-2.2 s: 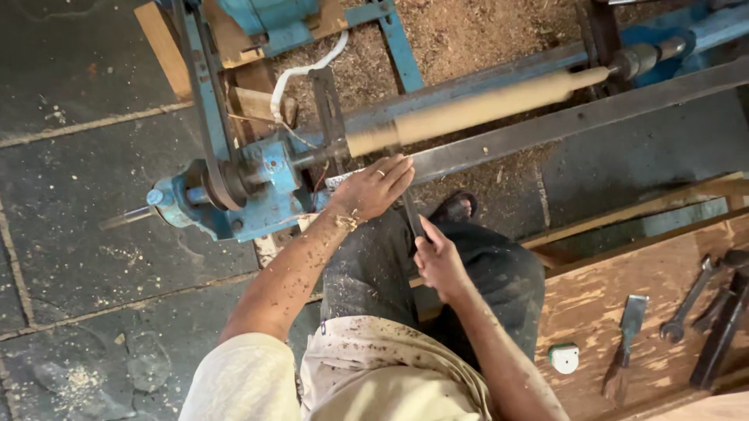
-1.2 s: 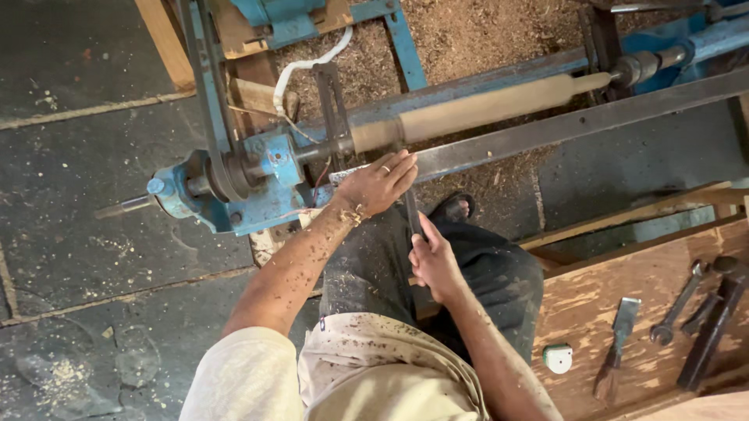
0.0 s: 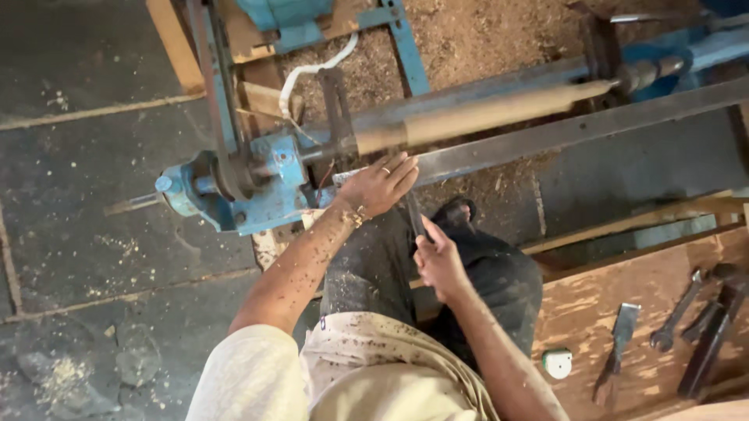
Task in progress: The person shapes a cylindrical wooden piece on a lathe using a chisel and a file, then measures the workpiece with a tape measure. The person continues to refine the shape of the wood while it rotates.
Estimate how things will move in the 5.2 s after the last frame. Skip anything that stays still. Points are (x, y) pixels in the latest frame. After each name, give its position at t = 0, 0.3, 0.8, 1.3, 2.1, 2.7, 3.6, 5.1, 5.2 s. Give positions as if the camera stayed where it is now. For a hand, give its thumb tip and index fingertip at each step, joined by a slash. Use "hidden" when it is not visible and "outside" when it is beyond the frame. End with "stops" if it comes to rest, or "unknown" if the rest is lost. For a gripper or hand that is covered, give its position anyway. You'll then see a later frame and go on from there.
left hand: (400, 193)/(413, 169) (397, 193)/(413, 170) (395, 191)/(402, 169) (390, 192)/(401, 169) (392, 190)/(403, 169) (390, 193)/(401, 173) (387, 195)/(397, 172) stops

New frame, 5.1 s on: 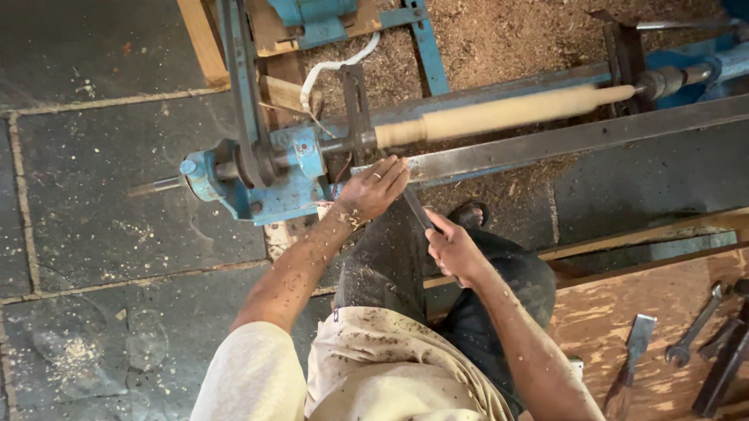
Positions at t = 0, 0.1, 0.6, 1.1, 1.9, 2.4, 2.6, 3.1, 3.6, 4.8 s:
long dark metal turning chisel: (423, 218) (423, 218) (409, 216) (414, 218) (416, 219) (411, 219) (418, 219) (428, 251) (450, 255) (423, 227)
left hand: (397, 188)/(404, 169) (397, 188)/(405, 168) (396, 191)/(407, 171) (395, 192)/(405, 172) (396, 189)/(405, 170) (397, 194)/(407, 174) (396, 190)/(405, 171) (417, 252)/(418, 217) (446, 259)/(434, 249) (408, 201)/(423, 182)
right hand: (428, 233)/(421, 210) (427, 234)/(420, 210) (410, 241)/(410, 219) (416, 239)/(415, 215) (418, 237)/(414, 215) (409, 242)/(411, 217) (420, 238)/(416, 212) (434, 247)/(436, 224) (464, 266)/(464, 256) (425, 254)/(427, 226)

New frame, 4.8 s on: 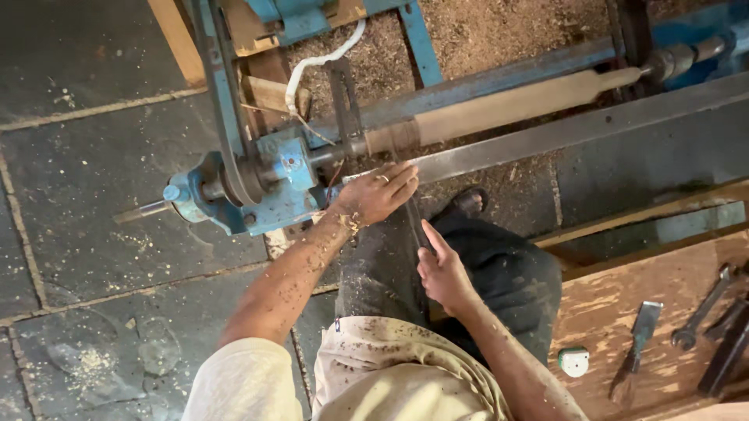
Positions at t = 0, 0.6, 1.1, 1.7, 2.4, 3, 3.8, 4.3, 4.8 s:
right hand: (419, 253)/(420, 223) (424, 248)/(423, 221) (409, 249)/(415, 222) (432, 243)/(426, 213) (421, 243)/(420, 218) (410, 244)/(416, 218) (425, 242)/(423, 216) (406, 244)/(411, 219) (419, 246)/(421, 219)

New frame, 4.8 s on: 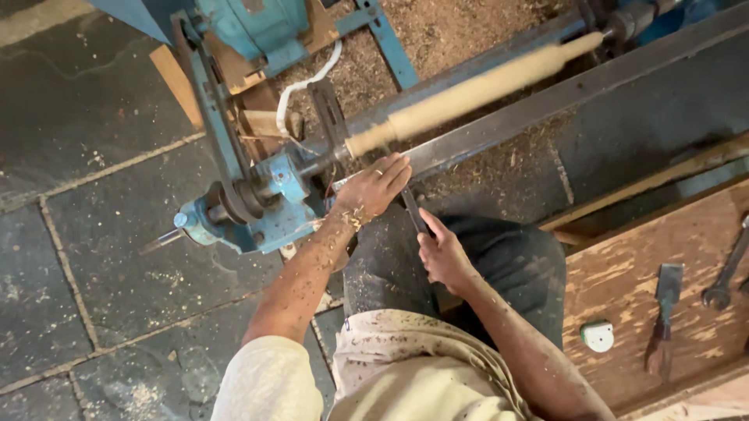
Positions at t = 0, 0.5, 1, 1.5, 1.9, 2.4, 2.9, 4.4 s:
right hand: (419, 239)/(418, 214) (423, 232)/(419, 208) (409, 235)/(412, 212) (406, 237)/(410, 213) (415, 237)/(417, 211) (412, 240)/(416, 216) (400, 245)/(411, 221) (401, 243)/(411, 221)

